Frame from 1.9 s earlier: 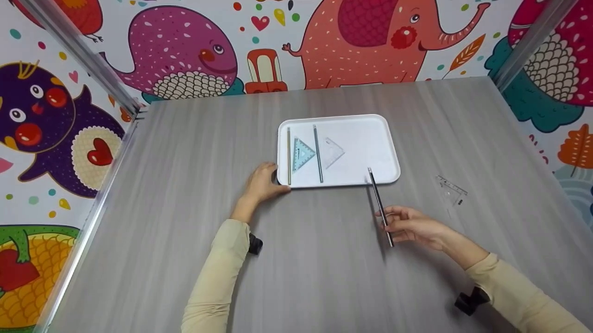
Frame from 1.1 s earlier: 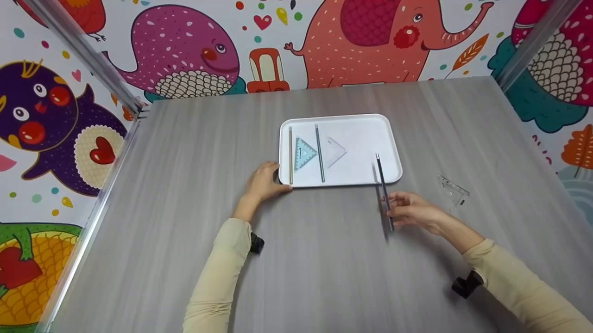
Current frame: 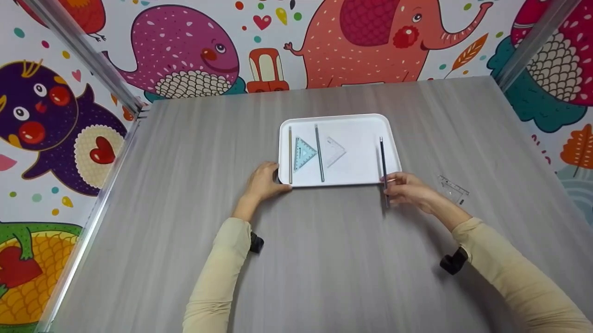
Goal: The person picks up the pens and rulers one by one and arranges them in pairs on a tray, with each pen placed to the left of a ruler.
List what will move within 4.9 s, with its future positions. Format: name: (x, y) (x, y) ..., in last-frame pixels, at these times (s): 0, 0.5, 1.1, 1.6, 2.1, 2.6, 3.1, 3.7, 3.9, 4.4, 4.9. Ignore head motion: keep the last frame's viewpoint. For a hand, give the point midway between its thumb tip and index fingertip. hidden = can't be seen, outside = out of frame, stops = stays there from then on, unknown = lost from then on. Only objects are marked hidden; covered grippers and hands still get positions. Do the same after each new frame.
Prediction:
black pencil: (385, 172) (376, 165) (372, 156) (371, 152) (369, 150) (357, 152) (353, 151) stops
right hand: (382, 191) (377, 183) (372, 175) (371, 170) (368, 168) (359, 166) (353, 165) (355, 166) (354, 165) (354, 165) (359, 163)

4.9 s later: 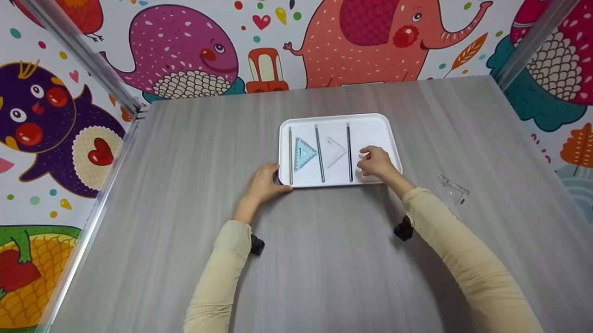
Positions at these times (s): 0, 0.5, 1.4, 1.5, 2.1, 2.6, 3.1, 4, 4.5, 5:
right hand: (360, 163) (363, 162) (364, 190) (368, 192) (384, 204) (391, 208) (406, 198) (447, 191) (456, 198) (455, 199)

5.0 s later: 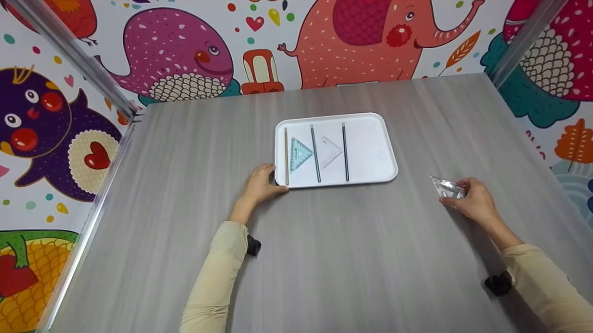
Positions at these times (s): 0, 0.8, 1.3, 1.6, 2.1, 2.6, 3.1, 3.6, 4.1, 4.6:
clear triangle ruler: (447, 189) (433, 197) (426, 194) (424, 191) (417, 185) (410, 181) (402, 176) (392, 168) (388, 165) (385, 163)
right hand: (450, 197) (443, 196) (436, 192) (435, 189) (429, 183) (421, 178) (413, 173) (405, 166) (403, 164) (396, 161)

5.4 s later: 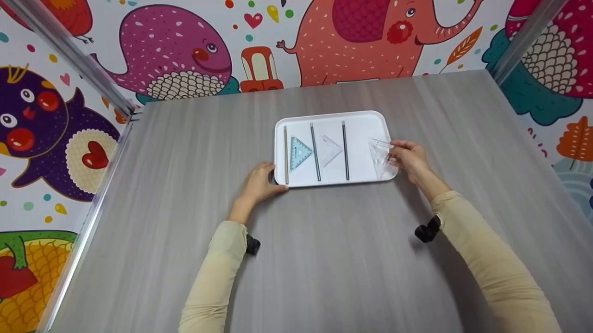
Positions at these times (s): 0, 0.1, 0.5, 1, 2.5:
clear triangle ruler: (380, 154) (378, 154) (373, 153) (370, 153) (367, 149)
right hand: (389, 152) (388, 151) (383, 151) (379, 151) (375, 149)

